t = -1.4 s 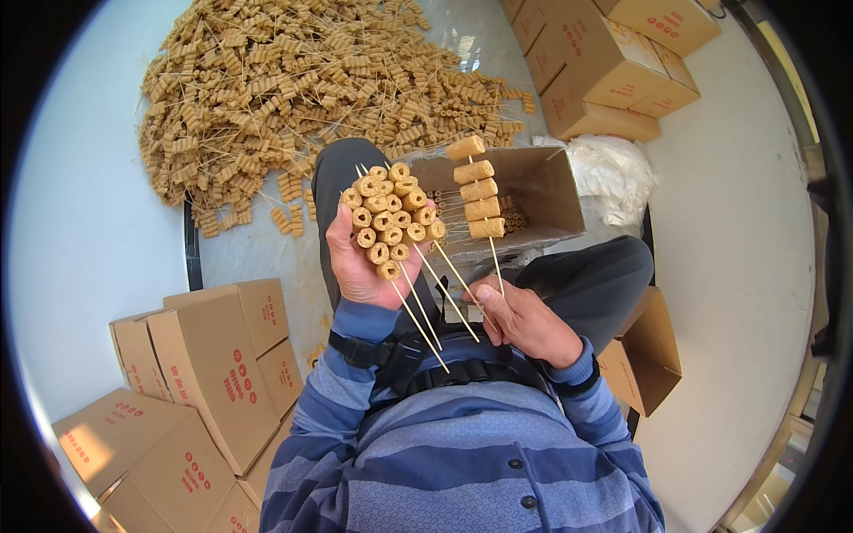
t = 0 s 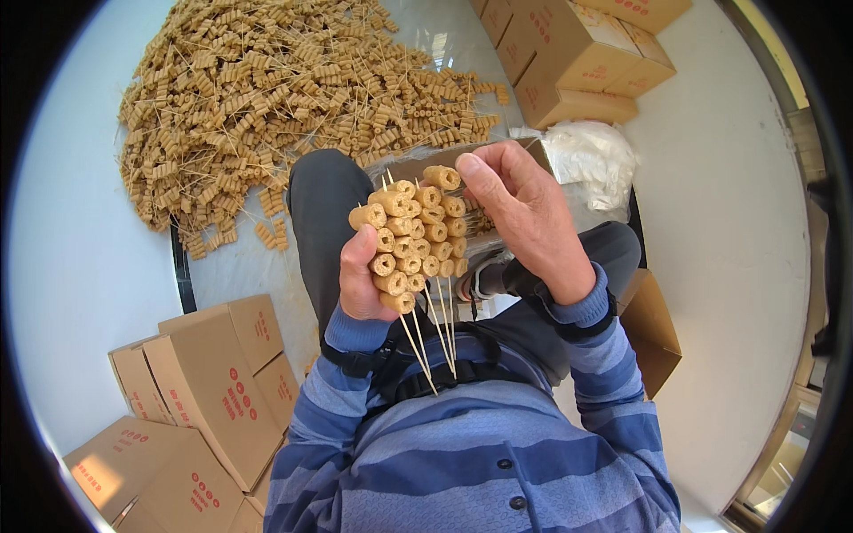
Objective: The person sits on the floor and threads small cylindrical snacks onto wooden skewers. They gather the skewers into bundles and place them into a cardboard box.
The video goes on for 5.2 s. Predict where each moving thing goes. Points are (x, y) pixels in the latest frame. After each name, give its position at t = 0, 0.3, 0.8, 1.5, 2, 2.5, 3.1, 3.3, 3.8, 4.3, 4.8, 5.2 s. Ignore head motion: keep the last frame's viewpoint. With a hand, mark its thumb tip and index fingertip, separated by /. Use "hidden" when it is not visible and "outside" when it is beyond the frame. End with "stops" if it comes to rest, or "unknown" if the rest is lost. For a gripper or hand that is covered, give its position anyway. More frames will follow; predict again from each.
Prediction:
bundle of snack skewers: (412, 237) (412, 237) (411, 237) (413, 229) (419, 211) (424, 207) (404, 166) (364, 160) (344, 147) stops
open plastic-lined cardboard box: (482, 197) (482, 197) (482, 197) (482, 197) (482, 197) (482, 197) (482, 197) (480, 188) (439, 201) stops
left hand: (351, 224)/(411, 189) (363, 225)/(416, 191) (369, 223)/(419, 189) (402, 215)/(441, 175) (380, 200)/(435, 170) (404, 228)/(423, 185) (395, 177)/(395, 141) (351, 170)/(354, 138) (345, 168)/(342, 123) (357, 184)/(347, 156) (340, 160)/(331, 134) (334, 153)/(336, 128)
right hand: (468, 168)/(472, 177) (453, 184)/(459, 190) (456, 199)/(459, 198) (394, 296)/(428, 165) (407, 278)/(454, 174) (426, 264)/(459, 187) (485, 248)/(483, 209) (482, 251)/(477, 240) (434, 245)/(439, 247) (471, 214)/(478, 215) (522, 167)/(522, 167) (704, 332)/(700, 337)

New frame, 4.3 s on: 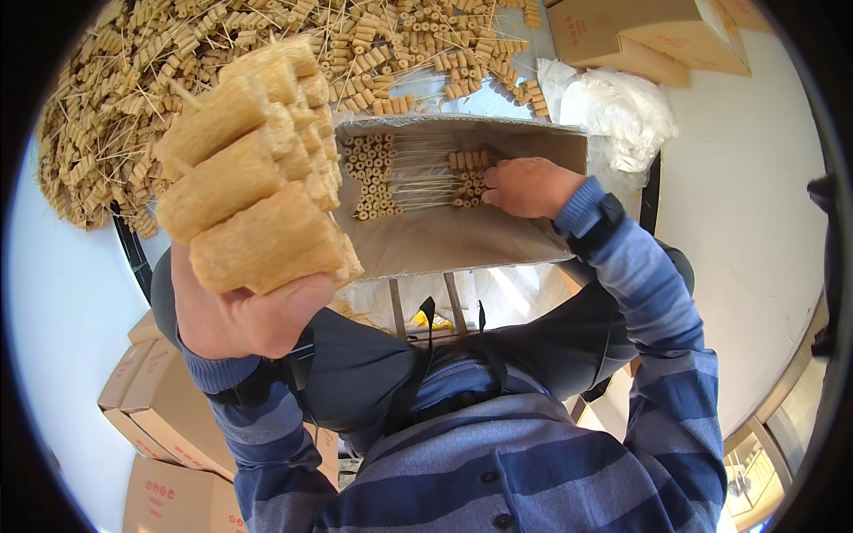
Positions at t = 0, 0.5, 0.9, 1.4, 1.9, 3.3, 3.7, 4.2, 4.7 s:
bundle of snack skewers: (260, 173) (272, 149) (281, 130) (303, 106) (237, 168) (332, 219) (343, 227) (369, 197) (382, 195)
left hand: (323, 283)/(292, 193) (279, 209)/(261, 112) (269, 163)/(274, 91) (279, 113)/(310, 65) (204, 185)/(227, 117) (313, 294)/(346, 152) (347, 303)/(349, 153) (392, 309)/(346, 125) (400, 303)/(361, 126)
right hand: (493, 193)/(499, 189) (617, 213)/(603, 187) (709, 429)/(703, 419) (580, 518)/(579, 522) (507, 409)/(499, 390) (752, 242)/(751, 247) (522, 199)/(521, 199) (488, 159)/(472, 150) (485, 167)/(473, 150)

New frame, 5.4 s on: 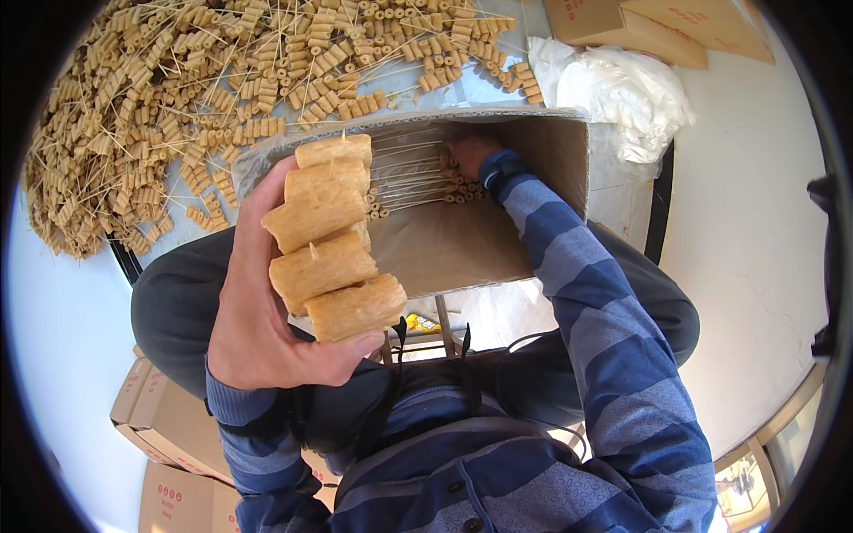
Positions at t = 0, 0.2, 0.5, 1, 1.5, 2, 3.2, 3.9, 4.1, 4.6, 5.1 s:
bundle of snack skewers: (333, 237) (334, 231) (463, 228) (459, 178) (456, 167) (459, 170) (471, 160) (476, 148) (475, 144) stops
left hand: (366, 341)/(301, 160) (383, 332)/(318, 156) (439, 286)/(441, 154) (467, 197)/(466, 142) (460, 189)/(449, 134) (460, 186)/(446, 139) (456, 172)/(464, 131) (458, 162)/(465, 119) (459, 160)/(465, 114) (457, 149)/(466, 114) (458, 150)/(466, 116)
right hand: (460, 156)/(452, 145) (457, 157)/(458, 157) (454, 165)/(451, 157) (437, 166)/(437, 155) (445, 173)/(450, 161) (448, 185)/(460, 166) (460, 182)/(465, 172) (468, 183)/(469, 184) (468, 181)/(468, 181) (468, 182)/(472, 180) (474, 177)/(474, 177)

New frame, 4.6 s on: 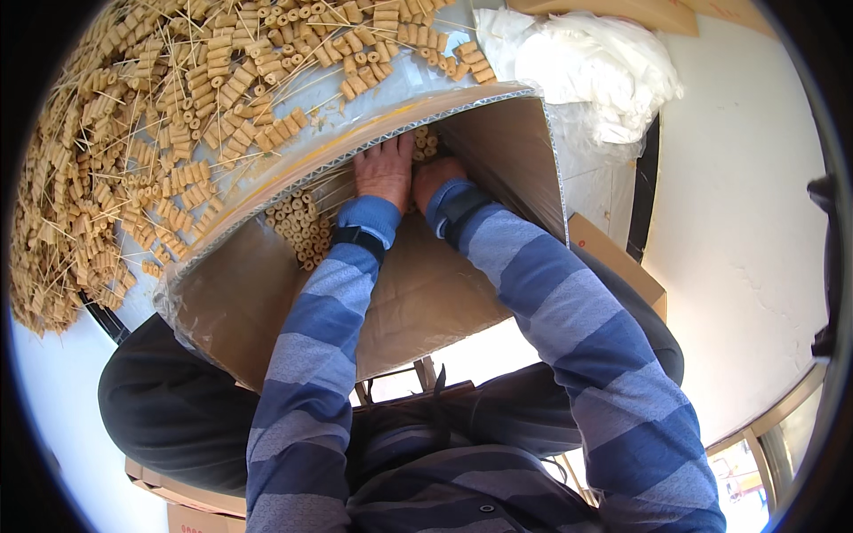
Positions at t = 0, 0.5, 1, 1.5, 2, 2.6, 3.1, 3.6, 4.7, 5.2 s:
bundle of snack skewers: (422, 143) (424, 142) (421, 141) (418, 140) (414, 139) (401, 132) (405, 129) (409, 130) hidden hidden
open plastic-lined cardboard box: (371, 240) (371, 240) (371, 240) (371, 240) (371, 240) (376, 242) (377, 234) (369, 231) (343, 229) (319, 244)
left hand: (399, 157)/(404, 115) (402, 157)/(406, 116) (404, 160)/(406, 121) (398, 161)/(403, 130) (383, 167)/(390, 130) (377, 157)/(365, 140) (380, 153)/(379, 133) (382, 153)/(388, 123) (138, 291)/(141, 274) (139, 234)/(139, 238)
right hand: (418, 192)/(423, 188) (423, 188)/(424, 185) (419, 167)/(421, 134) (420, 165)/(418, 135) (432, 218)/(432, 199) (537, 231)/(550, 196) (533, 223)/(544, 201) (541, 213)/(551, 200) (545, 270)/(556, 227) (450, 317)/(439, 284)

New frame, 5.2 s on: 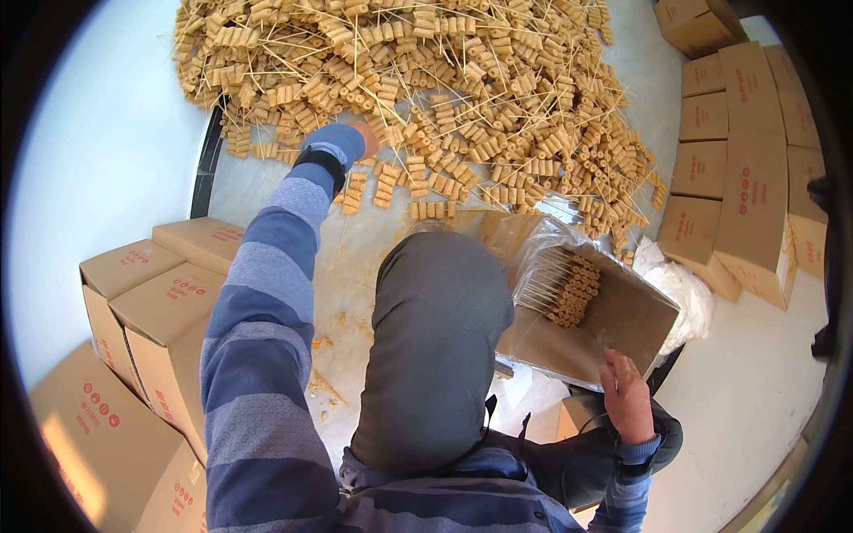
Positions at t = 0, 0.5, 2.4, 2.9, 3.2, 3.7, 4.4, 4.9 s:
open plastic-lined cardboard box: (584, 304) (589, 305) (600, 307) (601, 312) (598, 310) stops
bundle of snack skewers: hidden (351, 193) (356, 158) (371, 145) (365, 148) (306, 87) (626, 380) (623, 390)
left hand: (374, 148)/(360, 148) (336, 232)/(334, 227) (372, 200)/(372, 204) (392, 186)/(388, 187) (380, 194)/(376, 198) (343, 221)/(368, 209) (545, 477)/(566, 448) (556, 479)/(556, 472)
right hand: (610, 373)/(611, 357) (595, 372)/(596, 357) (589, 372)/(590, 360) (588, 378)/(590, 365) (587, 376)/(589, 364) (642, 349)/(624, 323) (573, 465)/(558, 435) (550, 469)/(526, 448)

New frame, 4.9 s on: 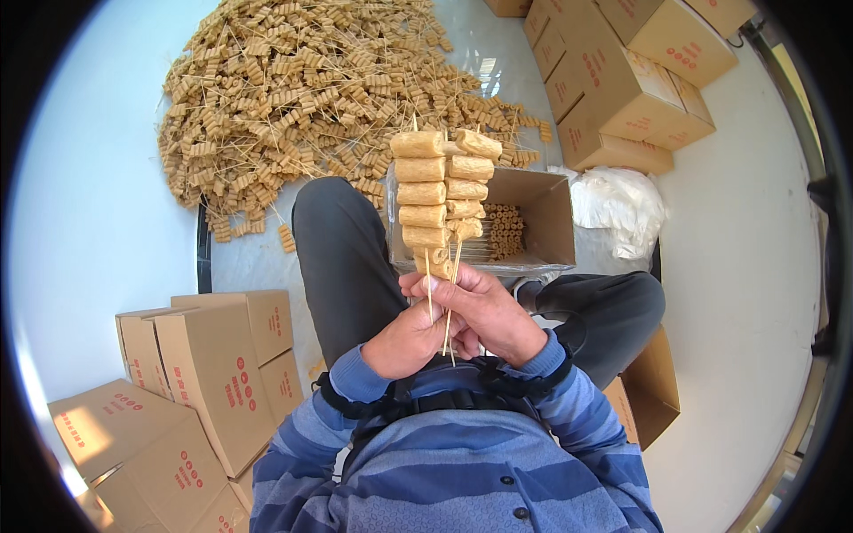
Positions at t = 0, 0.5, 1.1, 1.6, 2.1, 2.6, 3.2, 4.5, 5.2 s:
bundle of snack skewers: (440, 193) (483, 187) (469, 191) (456, 218) (431, 228) (412, 230) (416, 258) (409, 284) (411, 261)
left hand: (465, 311)/(477, 318) (472, 326)/(490, 344) (416, 251)/(417, 205) (399, 223)/(420, 200) (368, 222)/(397, 201) (327, 221)/(362, 191) (340, 240)/(397, 215) (318, 280)/(427, 234) (371, 254)/(425, 223)
right hand: (431, 284)/(413, 284) (459, 260)/(437, 270) (462, 248)/(451, 248) (457, 285)/(430, 296) (460, 288)/(441, 303) (461, 294)/(442, 317) (448, 324)/(431, 344) (453, 345)/(428, 390) (407, 313)/(440, 236)

